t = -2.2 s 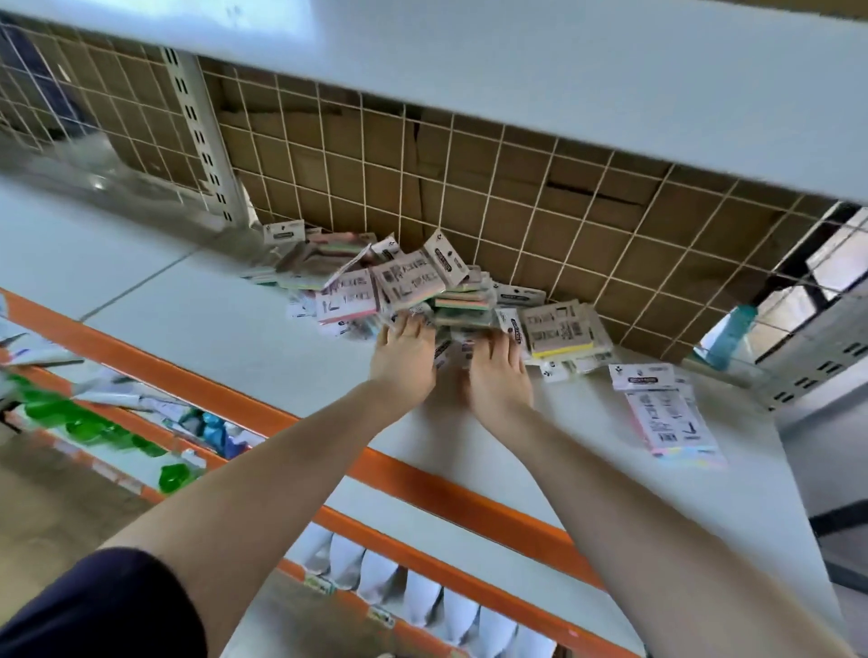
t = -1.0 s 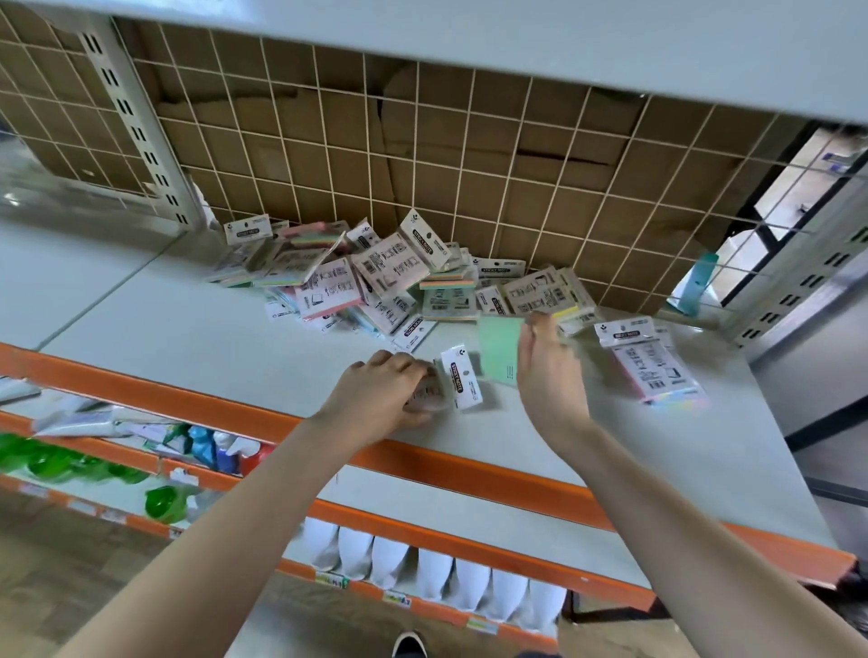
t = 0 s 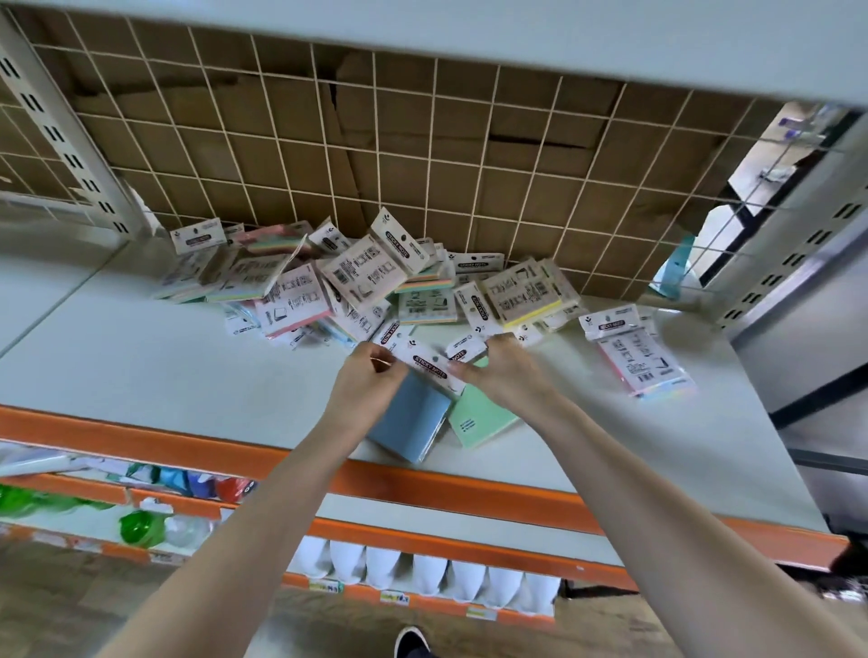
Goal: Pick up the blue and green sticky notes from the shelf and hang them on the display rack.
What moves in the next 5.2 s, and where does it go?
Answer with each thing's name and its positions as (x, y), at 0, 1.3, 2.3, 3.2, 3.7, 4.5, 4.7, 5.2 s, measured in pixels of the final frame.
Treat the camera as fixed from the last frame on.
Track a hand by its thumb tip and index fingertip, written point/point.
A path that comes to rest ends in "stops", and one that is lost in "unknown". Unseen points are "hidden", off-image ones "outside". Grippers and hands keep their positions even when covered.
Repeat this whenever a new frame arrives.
blue sticky note pack: (414, 404) outside outside outside outside outside outside outside
green sticky note pack: (480, 403) outside outside hidden outside outside outside outside
left hand: (398, 359)/(396, 362) outside outside unknown
right hand: (442, 360)/(472, 354) outside outside unknown

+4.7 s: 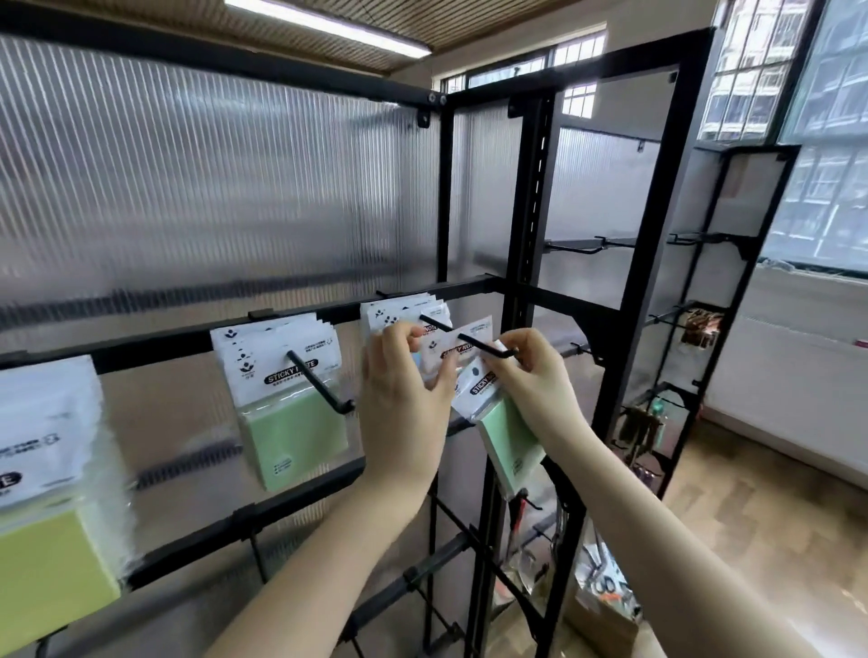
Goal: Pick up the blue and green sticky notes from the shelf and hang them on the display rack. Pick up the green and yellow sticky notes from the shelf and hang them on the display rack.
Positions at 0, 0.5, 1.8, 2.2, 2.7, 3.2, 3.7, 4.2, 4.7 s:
blue sticky note pack: (454, 353) (427, 348) (427, 362) stops
green sticky note pack: (503, 427) (470, 417) (372, 477) (308, 421) (295, 403) (289, 407) stops
left hand: (447, 357)/(418, 341) (407, 336)/(380, 331) (327, 389)/(326, 408) (266, 404)/(227, 406) (255, 401)/(235, 428) (212, 612)/(215, 588) unknown
right hand: (481, 345)/(491, 352) (452, 348)/(467, 360) (351, 379)/(370, 396) (328, 382)/(350, 371) (309, 392)/(329, 388) (278, 512)/(275, 530) unknown

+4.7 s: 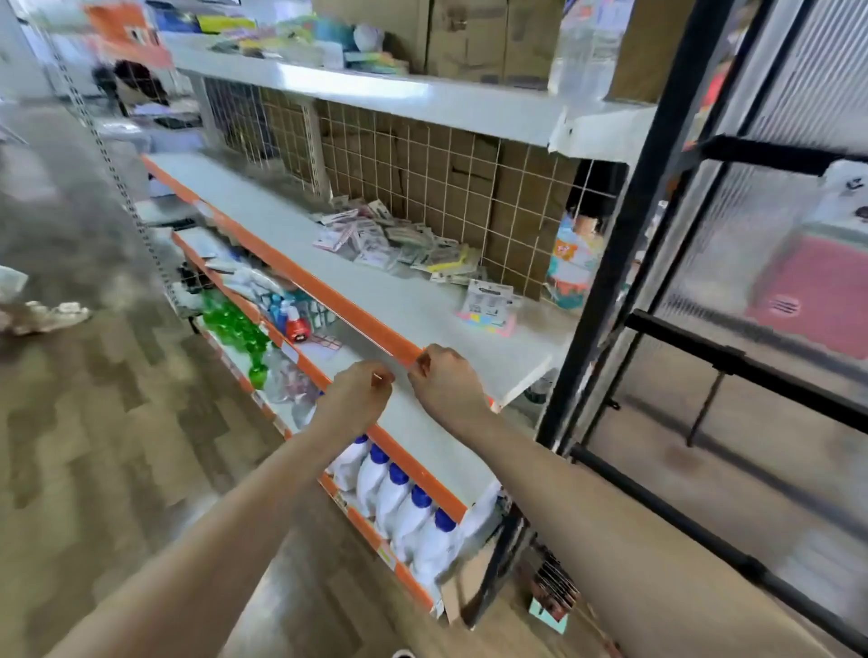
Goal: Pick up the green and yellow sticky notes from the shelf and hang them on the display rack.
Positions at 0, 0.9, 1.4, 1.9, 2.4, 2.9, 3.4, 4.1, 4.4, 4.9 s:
green sticky note pack: hidden (367, 244) (377, 250) (375, 249) (367, 240) (390, 271) (462, 314) outside hidden hidden
yellow sticky note pack: hidden (429, 247) (429, 258) (434, 253) (453, 252) (441, 290) (502, 372) outside hidden hidden
left hand: (377, 377)/(390, 378) (354, 277)/(361, 268) (392, 266)/(393, 248) (376, 269)/(381, 264) (364, 238)/(360, 246) (392, 246)/(376, 260) (472, 245)/(474, 270) outside unknown
right hand: (417, 362)/(424, 372) (395, 279)/(403, 271) (424, 278)/(449, 253) (430, 262)/(445, 257) (464, 257)/(455, 266) (475, 266)/(460, 272) (579, 320)/(525, 319) outside unknown

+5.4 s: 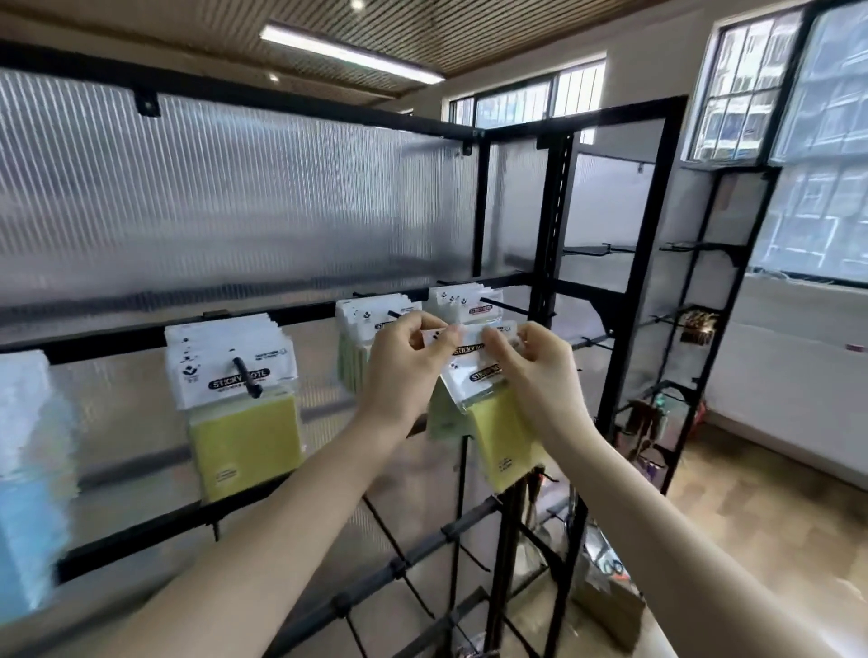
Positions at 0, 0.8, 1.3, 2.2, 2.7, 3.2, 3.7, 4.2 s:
green sticky note pack: (450, 393) (402, 339) (389, 330) (397, 356) stops
yellow sticky note pack: (498, 423) (448, 397) (418, 396) (278, 473) (273, 465) (249, 421) (245, 408) (252, 405)
left hand: (464, 319)/(456, 337) (395, 326)/(372, 317) (368, 330)/(339, 330) (237, 405)/(238, 391) (242, 407)/(238, 390) (205, 401)/(162, 388) (201, 390)/(184, 399) (150, 590)/(170, 568)
right hand: (481, 327)/(506, 359) (420, 324)/(444, 317) (409, 334)/(426, 338) (265, 382)/(279, 355) (269, 383)/(271, 379) (270, 386)/(288, 362) (266, 370)/(282, 363) (298, 498)/(291, 504)

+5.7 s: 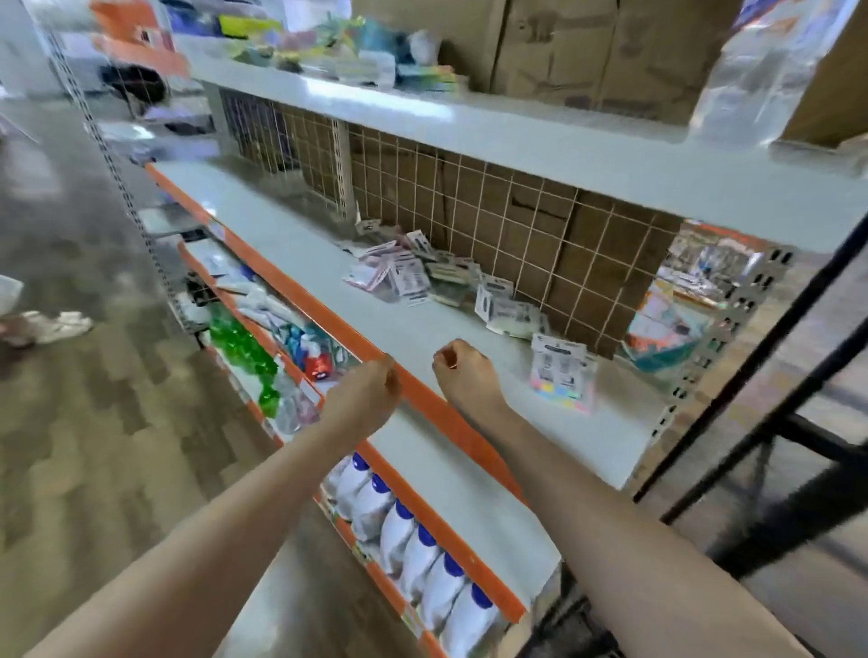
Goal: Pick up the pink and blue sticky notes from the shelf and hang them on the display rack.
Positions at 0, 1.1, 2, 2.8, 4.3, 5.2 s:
pink sticky note pack: hidden (372, 271) (347, 271) (401, 301) outside outside
blue sticky note pack: hidden (407, 271) (390, 277) (452, 288) hidden outside
left hand: (385, 376)/(391, 383) (372, 301)/(370, 268) (334, 279)/(342, 273) (402, 288)/(407, 292) outside outside
right hand: (439, 358)/(438, 360) (387, 291)/(410, 273) (394, 288)/(407, 276) (456, 292)/(459, 295) unknown

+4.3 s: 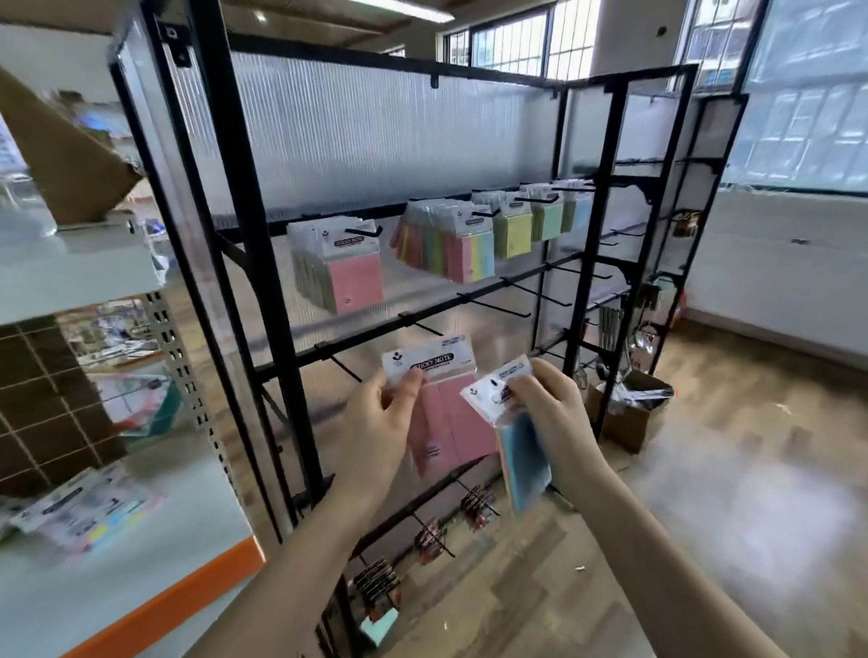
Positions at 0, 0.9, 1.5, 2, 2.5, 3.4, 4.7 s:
pink sticky note pack: (443, 410) (376, 272) (361, 255) (337, 262) (368, 249) hidden hidden
blue sticky note pack: (515, 437) (412, 293) (402, 293) (381, 293) (428, 289) (606, 235) (625, 213)
left hand: (422, 368)/(423, 388) (368, 227)/(377, 243) (357, 243)/(319, 244) (327, 250)/(300, 257) (403, 264)/(400, 270) (600, 211)/(606, 216) (616, 190)/(613, 203)
right hand: (508, 379)/(506, 393) (385, 227)/(408, 254) (372, 241)/(387, 237) (352, 243)/(371, 254) (426, 243)/(442, 261) (607, 207)/(609, 207) (624, 187)/(629, 196)

